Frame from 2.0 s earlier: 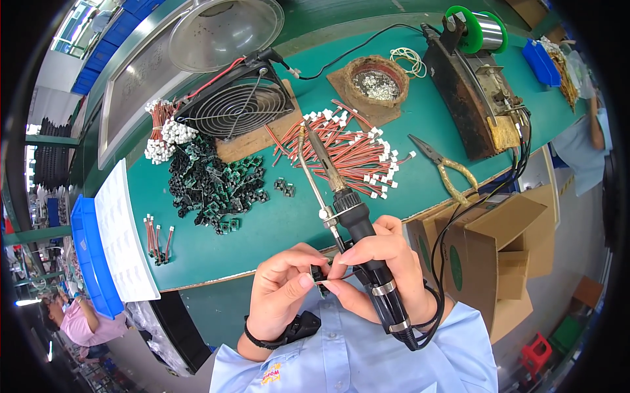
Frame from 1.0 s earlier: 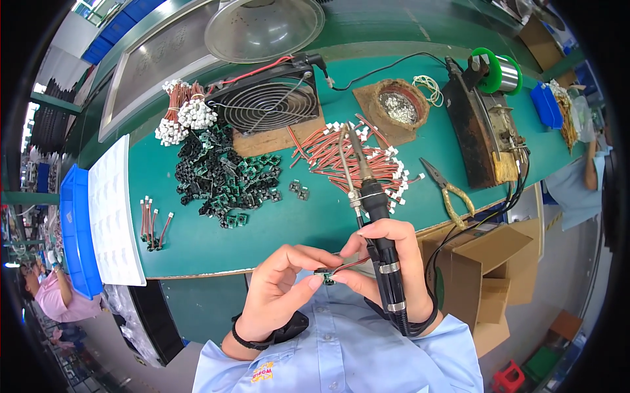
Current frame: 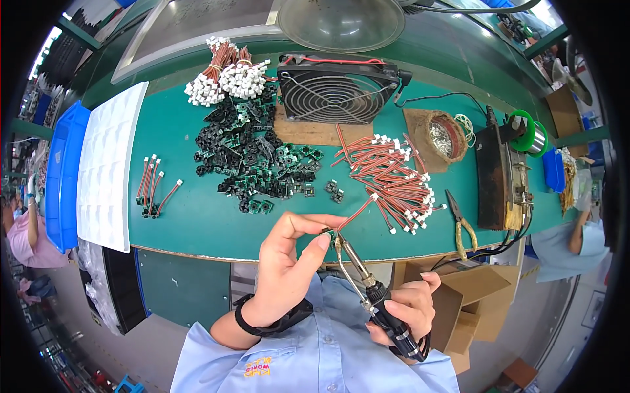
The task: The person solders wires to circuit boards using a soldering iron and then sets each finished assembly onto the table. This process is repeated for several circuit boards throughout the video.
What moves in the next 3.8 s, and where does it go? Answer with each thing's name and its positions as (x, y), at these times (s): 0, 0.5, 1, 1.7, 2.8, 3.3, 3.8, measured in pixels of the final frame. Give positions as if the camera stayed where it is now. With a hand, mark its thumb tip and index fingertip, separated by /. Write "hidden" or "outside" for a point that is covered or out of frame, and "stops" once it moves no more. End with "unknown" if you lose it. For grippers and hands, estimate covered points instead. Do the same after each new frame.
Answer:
soldering iron with black handle: (379, 300) (380, 301) (380, 301) (379, 302) (387, 309) (384, 307) (400, 304)
right hand: (362, 323)/(383, 305) (363, 323)/(383, 307) (361, 322)/(382, 307) (361, 328)/(385, 306) (367, 329)/(385, 317) (366, 327)/(382, 315) (380, 325)/(397, 308)

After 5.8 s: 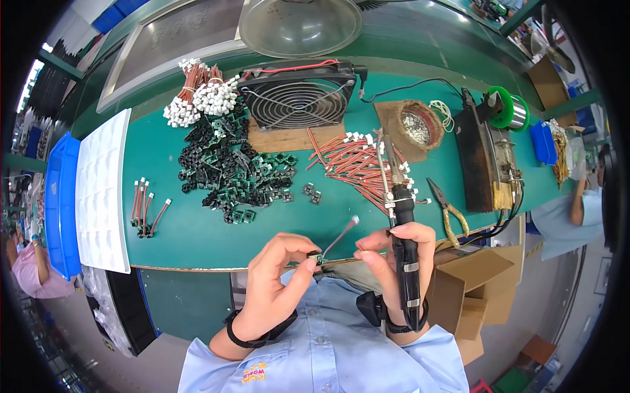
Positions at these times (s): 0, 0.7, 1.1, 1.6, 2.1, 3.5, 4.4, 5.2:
soldering iron with black handle: (404, 221) (391, 230) (379, 240) (382, 245) (405, 230) (374, 239) (370, 240) (378, 237)
small green and black circuit board: (317, 258) (325, 260) (338, 268) (331, 267) (325, 266) (324, 277) stops
red wire with white connector: (340, 237) (352, 245) (334, 249) (344, 250) (347, 235) (340, 273) stops
red wire with white connector: hidden (351, 269) (349, 267) (351, 261) (354, 262) (350, 293) (349, 293) (352, 283)
left hand: (309, 260)/(308, 249) (321, 266)/(322, 245) (325, 275)/(334, 261) (326, 274)/(333, 267) (323, 270)/(321, 258) (314, 274)/(328, 260) (314, 277)/(324, 260) (317, 278)/(323, 263)
right hand: (367, 255)/(399, 232) (361, 275)/(387, 247) (360, 270)/(363, 261) (352, 276)/(358, 267) (364, 273)/(402, 249) (336, 295)/(371, 281) (338, 297)/(368, 281) (345, 288)/(363, 267)

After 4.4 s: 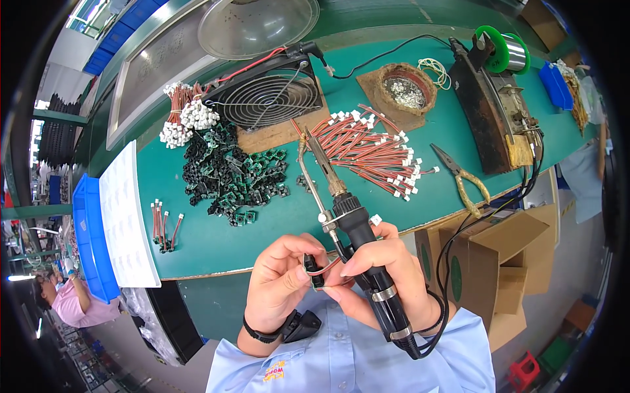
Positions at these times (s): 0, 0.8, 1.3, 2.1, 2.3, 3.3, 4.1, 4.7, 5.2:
soldering iron with black handle: (356, 226) (366, 221) (413, 243) (376, 286) (376, 285) hidden (451, 179) (377, 291) (375, 290)
small green and black circuit board: (313, 270) (317, 267) (292, 235) (289, 228) (289, 228) (290, 228) (279, 249) (275, 234) (277, 232)
red wire with white connector: (329, 266) (333, 262) (301, 210) (290, 204) (290, 204) (288, 204) (295, 225) (275, 206) (276, 204)
red wire with white connector: (339, 285) (343, 274) (327, 217) (316, 201) (315, 200) (314, 200) (329, 231) (302, 198) (304, 197)
left hand: (302, 271)/(314, 252) (309, 271)/(315, 255) (291, 239)/(287, 234) (294, 232)/(280, 232) unknown
right hand: (333, 289)/(352, 272) (341, 279)/(349, 256) (379, 296)/(412, 250) (369, 311)/(370, 295) (369, 311)/(371, 293) unknown

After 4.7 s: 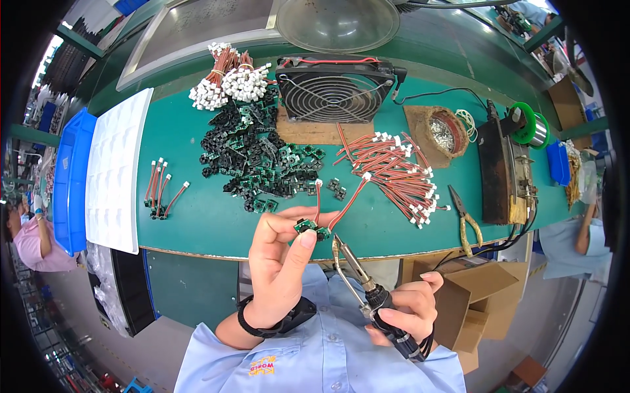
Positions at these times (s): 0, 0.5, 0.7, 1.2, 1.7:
soldering iron with black handle: (381, 303) (379, 301) (380, 302) (461, 234) (396, 304)
red wire with white connector: (319, 202) (321, 201) (321, 202) (326, 215) (321, 207)
red wire with white connector: (349, 202) (351, 201) (351, 202) (358, 222) (348, 214)
left hand: (312, 235)/(303, 231) (313, 234)/(306, 232) (315, 236)/(306, 235) (300, 242)/(295, 243) (305, 231)/(301, 226)
right hand: (364, 324)/(372, 316) (364, 322)/(371, 314) (363, 323)/(372, 314) (439, 235)/(464, 217) (383, 331)/(396, 310)

